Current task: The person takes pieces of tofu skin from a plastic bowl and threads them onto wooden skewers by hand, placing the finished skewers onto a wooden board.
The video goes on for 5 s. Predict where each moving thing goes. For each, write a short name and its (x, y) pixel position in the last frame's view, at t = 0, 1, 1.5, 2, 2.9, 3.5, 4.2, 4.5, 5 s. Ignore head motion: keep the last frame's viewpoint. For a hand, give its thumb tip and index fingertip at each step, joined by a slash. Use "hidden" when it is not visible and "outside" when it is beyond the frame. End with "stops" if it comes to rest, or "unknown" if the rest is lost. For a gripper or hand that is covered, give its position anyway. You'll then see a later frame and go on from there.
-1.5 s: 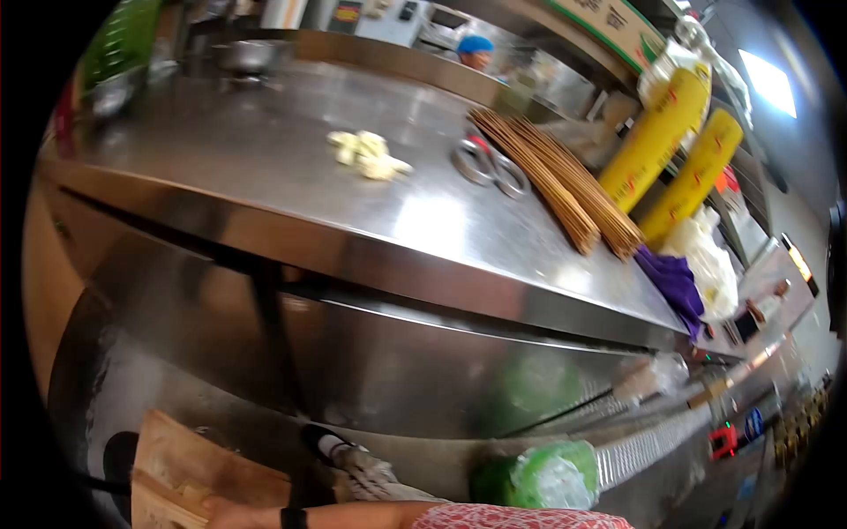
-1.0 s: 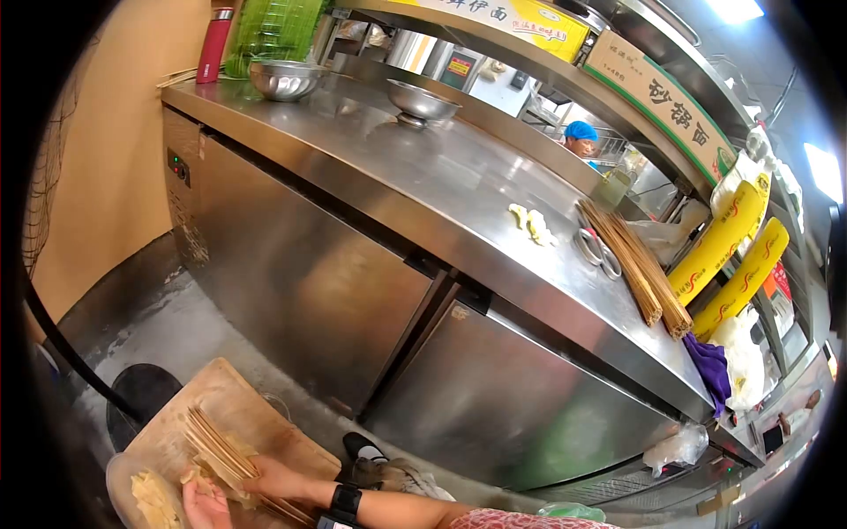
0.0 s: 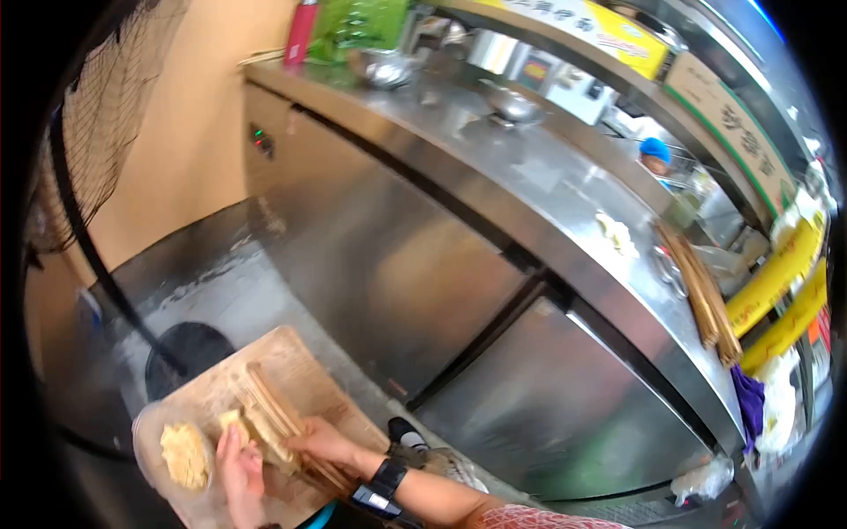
bundle of wooden skewers: (296, 431) (296, 443) (305, 443) (305, 448) (302, 445) stops
piece of tofu skin: (234, 426) (239, 436) (234, 423) (208, 407) (216, 411) (240, 417) (220, 421) (254, 426) (227, 432)
left hand: (232, 429)/(233, 423) (215, 432)/(230, 425) (232, 424)/(228, 419) (215, 412)/(209, 401) (221, 416)/(214, 408) (240, 421)/(234, 409) (218, 417)/(221, 406) (248, 428)/(245, 413) (207, 419)/(208, 408)
right hand: (285, 440)/(285, 438) (284, 452)/(285, 449) (294, 454)/(293, 451) (296, 462)/(296, 458) (292, 462)/(292, 456) (285, 455)/(286, 451) (290, 462)/(289, 458) (289, 456)/(287, 451) (290, 466)/(290, 460)

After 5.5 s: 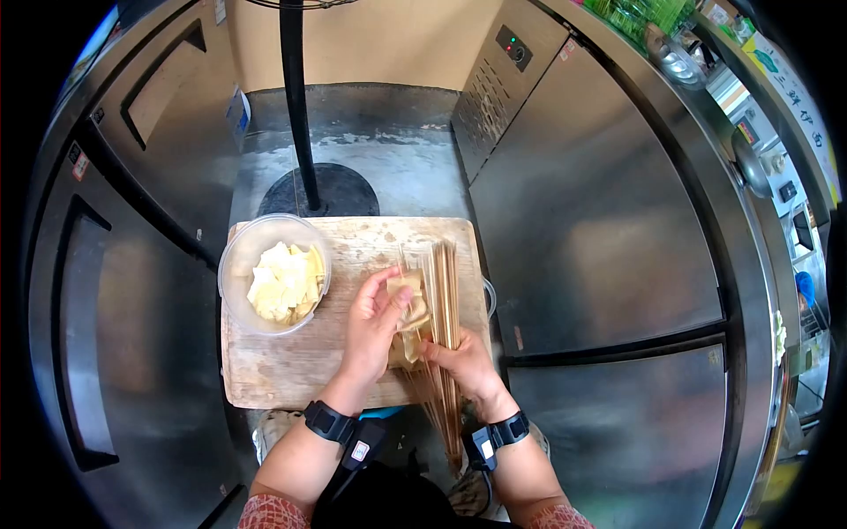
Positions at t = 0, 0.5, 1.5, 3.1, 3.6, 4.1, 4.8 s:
bundle of wooden skewers: (446, 339) (449, 340) (442, 342) hidden hidden (528, 475) (488, 424)
left hand: (409, 290)/(406, 273) (425, 316)/(419, 302) (419, 328)/(417, 329) unknown
right hand: (421, 347)/(423, 342) (424, 342)/(422, 332) (420, 352)/(422, 318) unknown

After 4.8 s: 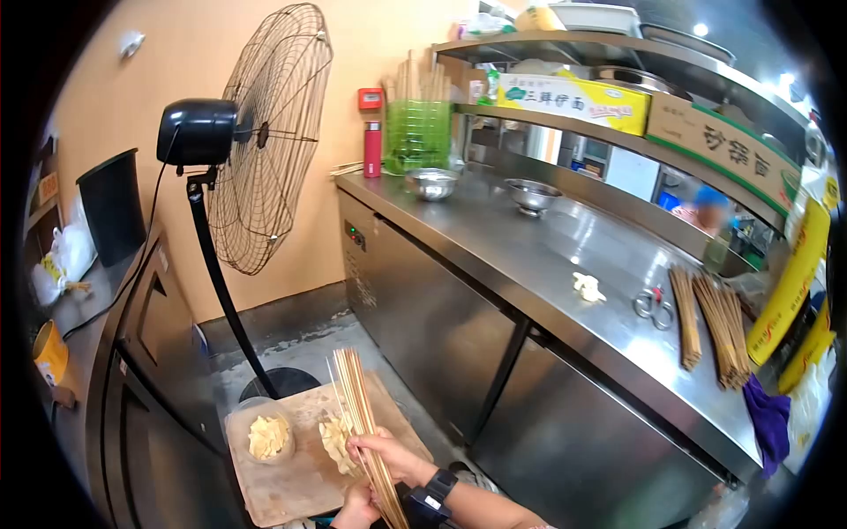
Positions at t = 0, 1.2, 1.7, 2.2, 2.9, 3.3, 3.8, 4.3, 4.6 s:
bundle of wooden skewers: (368, 443) (359, 427) (359, 426) (362, 436) (363, 434) (372, 429) (364, 432) stops
piece of tofu skin: hidden hidden hidden (257, 421) (257, 412) (332, 418) (325, 417) (337, 417) (313, 418)
left hand: (369, 473)/(375, 474) (284, 443)/(272, 430) (275, 437)/(263, 422) (258, 422)/(261, 420) (255, 417)/(263, 417) (326, 420)/(325, 418) (317, 415)/(322, 416) (341, 424)/(340, 420) (313, 412)/(312, 411)
right hand: (348, 439)/(348, 445) (353, 434)/(350, 441) (353, 429)/(352, 436) (352, 430)/(351, 434) (352, 430)/(352, 435) (362, 422)/(360, 425) (349, 424)/(348, 423) (349, 427)/(349, 427) (349, 436)/(350, 436)

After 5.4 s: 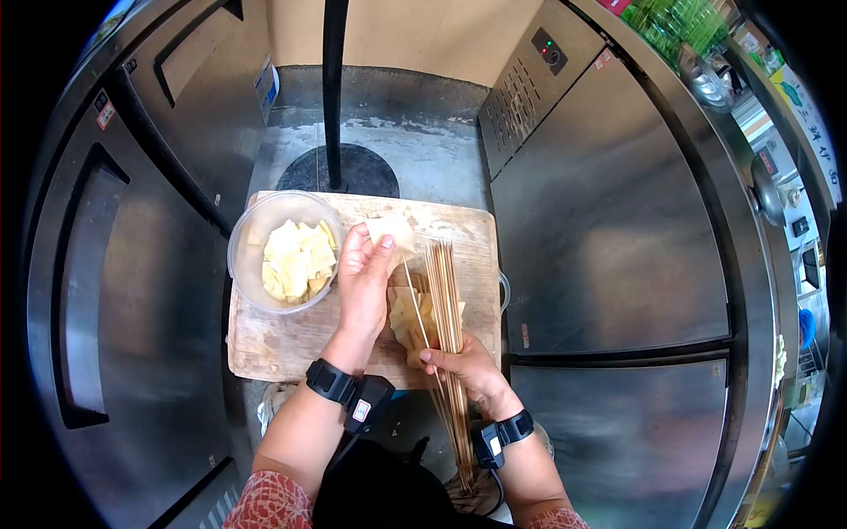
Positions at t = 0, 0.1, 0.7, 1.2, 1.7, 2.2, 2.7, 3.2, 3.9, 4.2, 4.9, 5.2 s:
piece of tofu skin: (392, 235) (399, 239) (403, 251) (411, 270) (402, 267) (421, 268) (413, 279) (409, 266) (429, 268) (428, 265) (422, 284) (426, 289)
left hand: (389, 235)/(387, 222) (398, 241)/(397, 228) (405, 252)/(394, 232) (404, 256)/(403, 253) (392, 248)/(377, 229) (424, 270)/(427, 240) (406, 251)/(415, 248) (400, 251)/(405, 231) (430, 281)/(424, 265) (429, 289)/(428, 285) (426, 299)/(431, 300) (432, 312)/(435, 315)
right hand: (424, 354)/(428, 346) (423, 352)/(427, 344) (422, 349)/(426, 339) (424, 351)/(425, 339) (419, 346)/(424, 340) (425, 345)/(426, 334) (422, 352)/(424, 338) (423, 347)/(425, 339) (431, 331)/(429, 323) (428, 329)/(426, 321) (429, 335)/(429, 327) (437, 335)/(437, 327)

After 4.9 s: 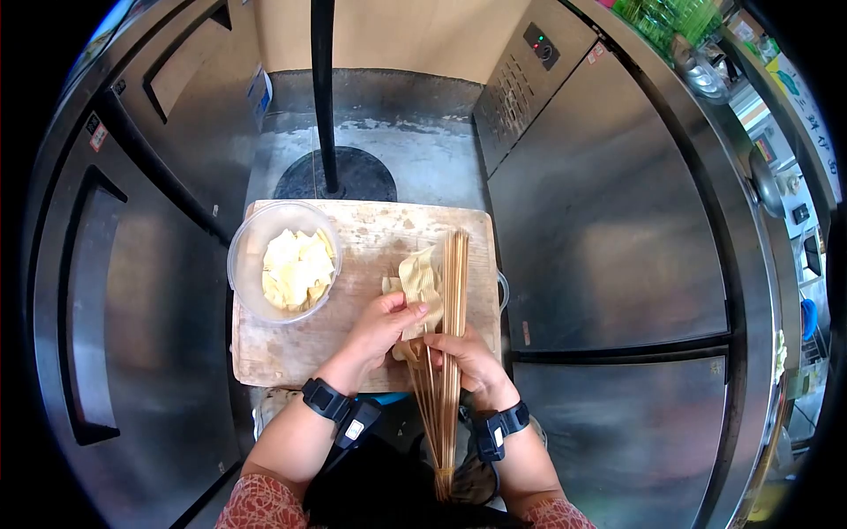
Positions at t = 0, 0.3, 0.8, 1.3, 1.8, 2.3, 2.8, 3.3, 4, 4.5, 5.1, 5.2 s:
bundle of wooden skewers: (451, 341) (454, 341) (453, 338) (451, 338) (459, 335) (470, 333) (463, 335) (458, 335) stops
piece of tofu skin: (420, 288) (423, 293) (424, 303) (425, 298) (434, 302) (443, 304) hidden hidden hidden hidden hidden hidden
piece of tofu skin: hidden hidden hidden hidden hidden hidden (368, 247) (393, 268) (399, 231) (399, 244) (414, 264) (424, 280)
left hand: (424, 304)/(428, 304) (430, 316)/(433, 319) (430, 332)/(433, 333) (417, 320)/(409, 321) (306, 284)/(296, 272) (292, 279)/(293, 277) (341, 258)/(338, 251) (397, 272)/(391, 262) (393, 246)/(401, 235) (394, 251)/(398, 246) (407, 256)/(412, 250) (421, 272)/(426, 268)
right hand: (428, 338)/(427, 331) (435, 338)/(435, 331) (440, 333)/(438, 332) (445, 322)/(438, 335) (453, 320)/(449, 333) (457, 317)/(460, 316) (446, 323)/(445, 318) (439, 329)/(437, 321) (426, 346)/(431, 339) stops

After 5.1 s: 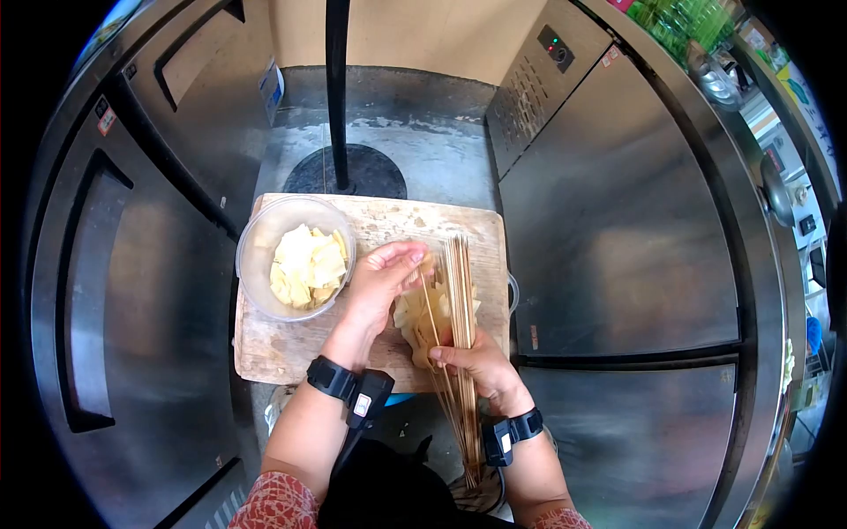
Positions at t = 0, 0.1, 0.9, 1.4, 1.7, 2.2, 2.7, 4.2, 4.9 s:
piece of tofu skin: (426, 262) (436, 279) (438, 260) (421, 284) (425, 279) (413, 267) (448, 279) (432, 304) (428, 297)
left hand: (419, 254)/(424, 247) (433, 270)/(439, 267) (432, 271)/(444, 235) (413, 249)/(424, 244) (418, 259)/(423, 248) (403, 252)/(407, 237) (440, 275)/(443, 254) (445, 326)/(449, 323) (441, 334)/(435, 335)
right hand: (433, 351)/(441, 341) (438, 348)/(444, 340) (436, 350)/(442, 339) (432, 355)/(439, 344) (434, 352)/(441, 343) (430, 352)/(438, 343) (444, 340)/(450, 334) (459, 332)/(456, 320) (449, 343)/(444, 332)

